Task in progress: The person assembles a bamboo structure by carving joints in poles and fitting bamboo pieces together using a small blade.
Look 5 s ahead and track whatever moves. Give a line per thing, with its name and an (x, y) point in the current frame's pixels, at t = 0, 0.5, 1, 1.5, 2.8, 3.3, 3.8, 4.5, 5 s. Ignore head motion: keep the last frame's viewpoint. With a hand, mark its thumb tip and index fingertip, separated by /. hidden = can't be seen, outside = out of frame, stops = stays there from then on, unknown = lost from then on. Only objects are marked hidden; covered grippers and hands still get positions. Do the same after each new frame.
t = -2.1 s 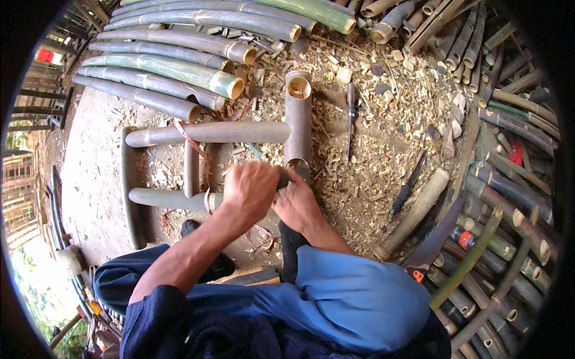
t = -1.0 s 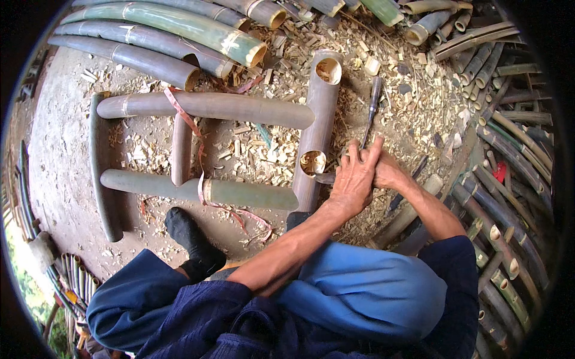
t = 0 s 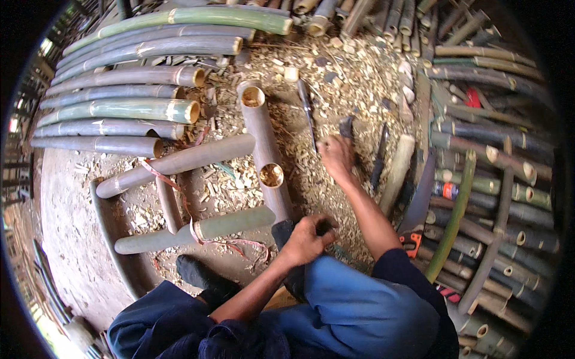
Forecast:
curved knife with wrapped handle: (348, 140) (355, 151) stops
long metal chisel: (308, 113) (293, 140) (333, 190) (303, 180) (298, 139) (298, 146) (311, 192) (293, 183) (284, 153)
thick splintered wooden club: (397, 178) (397, 178) (393, 179) (399, 197) (388, 175) (387, 147) (375, 176) (355, 169) (335, 157)
left hand: (335, 234)/(335, 225) (281, 160)/(277, 157) (355, 202)/(354, 187) (329, 185)/(321, 180) (329, 142)/(314, 144) (318, 154)/(318, 148) (331, 191)/(326, 187) (309, 187)/(305, 175) (299, 163)/(301, 152)
right hand: (320, 144)/(328, 142) (300, 185)/(298, 182) (375, 195)/(400, 191) (393, 221)/(390, 207) (371, 211)/(387, 181) (359, 197)/(389, 152) (364, 225)/(383, 178) (336, 232)/(358, 189) (329, 213)/(349, 165)

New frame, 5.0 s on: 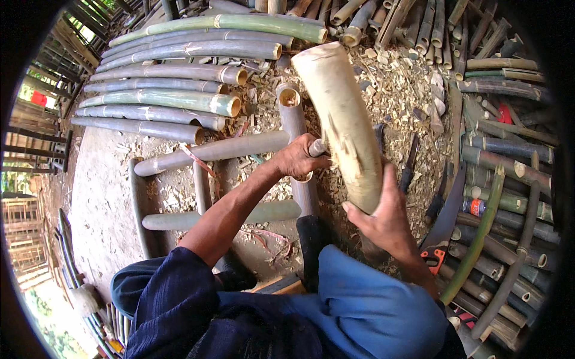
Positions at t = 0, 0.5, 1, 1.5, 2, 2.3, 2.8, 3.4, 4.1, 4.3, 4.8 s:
long metal chisel: (314, 151) (259, 162) (267, 164) (269, 167) (272, 169) (274, 171) (277, 174) (276, 176) (277, 172) (277, 171) hidden
thick splintered wooden club: (354, 148) (339, 122) (251, 123) (248, 156) (270, 142) (297, 143) (284, 143) (259, 135) (276, 165) (252, 148) (284, 159)
left hand: (327, 161)/(330, 152) (246, 139)/(253, 145) (255, 145)/(262, 151) (281, 153)/(275, 143) (302, 146)/(299, 135) (286, 154)/(289, 150) (285, 161)/(291, 164) (282, 167)/(288, 161) (285, 162)/(283, 152) (292, 160)/(288, 151) (304, 150)/(305, 143)
right hand: (348, 206)/(370, 161) (348, 173)/(347, 111) (282, 163)/(253, 90) (297, 173)/(246, 127) (316, 180)/(283, 112) (330, 181)/(303, 116) (320, 174)/(288, 111) (307, 168)/(254, 105) (307, 175)/(254, 139) (304, 183)/(250, 133) (324, 179)/(278, 130)

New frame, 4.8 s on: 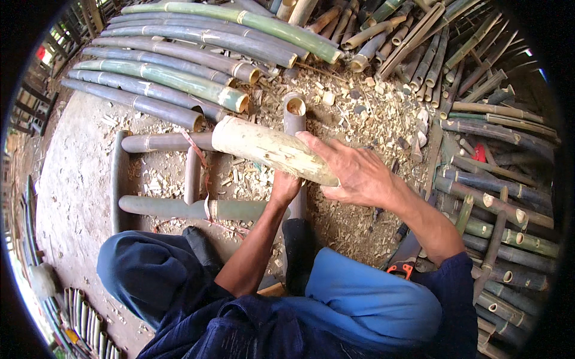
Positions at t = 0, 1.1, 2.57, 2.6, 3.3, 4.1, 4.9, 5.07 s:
long metal chisel: hidden (271, 162) (301, 166) (302, 166) (322, 175) (319, 164) hidden hidden
thick splintered wooden club: (301, 160) (298, 134) (307, 140) (307, 149) (321, 154) (346, 218) (328, 205) (328, 205)
left hand: (305, 157)/(305, 151) (273, 143)/(277, 154) (324, 160)/(320, 151) (329, 162)/(324, 151) (346, 175)/(339, 172) (335, 162)/(334, 154) (233, 166)/(237, 138) (233, 200)/(235, 177)
right hand: (330, 184)/(306, 132) (327, 177)/(318, 111) (338, 192)/(328, 132) (343, 192)/(330, 133) (352, 194)/(356, 132) (337, 243)/(354, 224) (346, 221)/(353, 211) (308, 187)/(310, 182)

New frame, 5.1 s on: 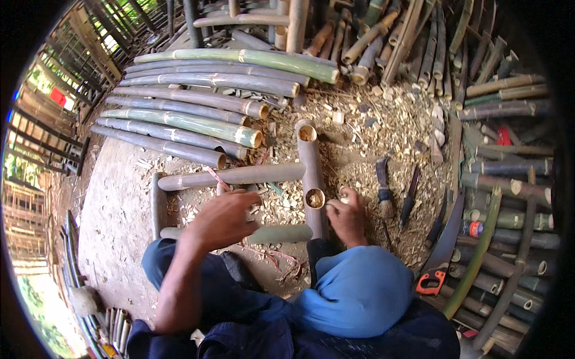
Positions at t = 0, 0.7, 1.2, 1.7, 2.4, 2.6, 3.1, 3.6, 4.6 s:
long green bamboo pole: (180, 120) (180, 120) (180, 120) (169, 109) (262, 119) (259, 115) (297, 86) (363, 64) (394, 58)
left hand: (254, 226)/(256, 206) (305, 194)/(307, 183) (254, 142)/(243, 116) (210, 122)/(204, 111) (269, 118)/(278, 121) (277, 121)/(284, 124) (282, 104)/(258, 80) (390, 122)/(339, 47) (425, 138)/(415, 86)
right hand: (332, 207)/(333, 202) (330, 197)/(332, 191) (275, 131)/(266, 106) (240, 131)/(245, 112) (441, 256)/(455, 218) (426, 256)/(442, 226) (330, 229)/(340, 205) (324, 206)/(324, 182) unknown

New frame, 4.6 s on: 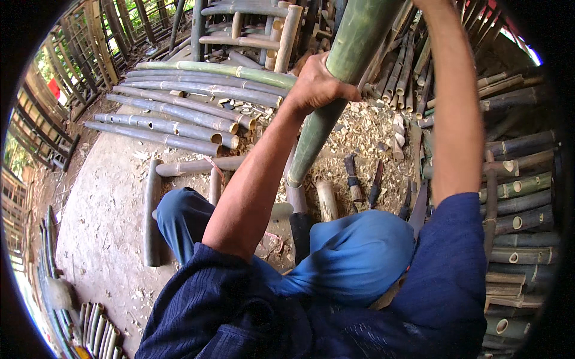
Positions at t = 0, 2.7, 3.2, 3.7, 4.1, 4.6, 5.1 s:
long green bamboo pole: (346, 67) (257, 85) (319, 74) (247, 63) (210, 87) (204, 126) (205, 130)
left hand: (357, 95)/(350, 72) (350, 140)/(340, 105) (340, 110)/(330, 77) (279, 88)/(260, 69) (240, 93)/(237, 91) (227, 113)/(231, 121) (225, 117)/(214, 120)

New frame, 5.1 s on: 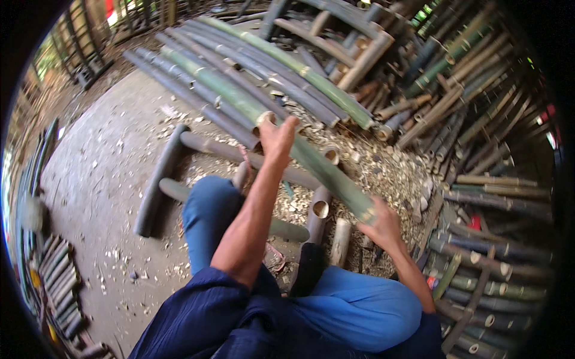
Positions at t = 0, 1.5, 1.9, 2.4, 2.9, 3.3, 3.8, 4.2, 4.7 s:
curved knife with wrapped handle: hidden (377, 231) (360, 225) (340, 227) (334, 224) (334, 233) (332, 231) (334, 226) (345, 248)
left hand: (297, 120)/(280, 115) (332, 273)/(329, 268) (368, 252)/(393, 225) (357, 227)/(362, 194) (356, 231)/(359, 196) (348, 247)/(363, 217) (350, 242)/(360, 203) (354, 233)/(357, 202) (345, 243)/(355, 222)
right hand: (360, 224)/(370, 198) (370, 230)/(381, 224) (360, 234)/(359, 228) (353, 227)/(353, 220) (350, 231)/(347, 223) (343, 246)/(340, 234) (347, 243)/(340, 234) (346, 238)/(341, 228) (333, 246)/(335, 235)

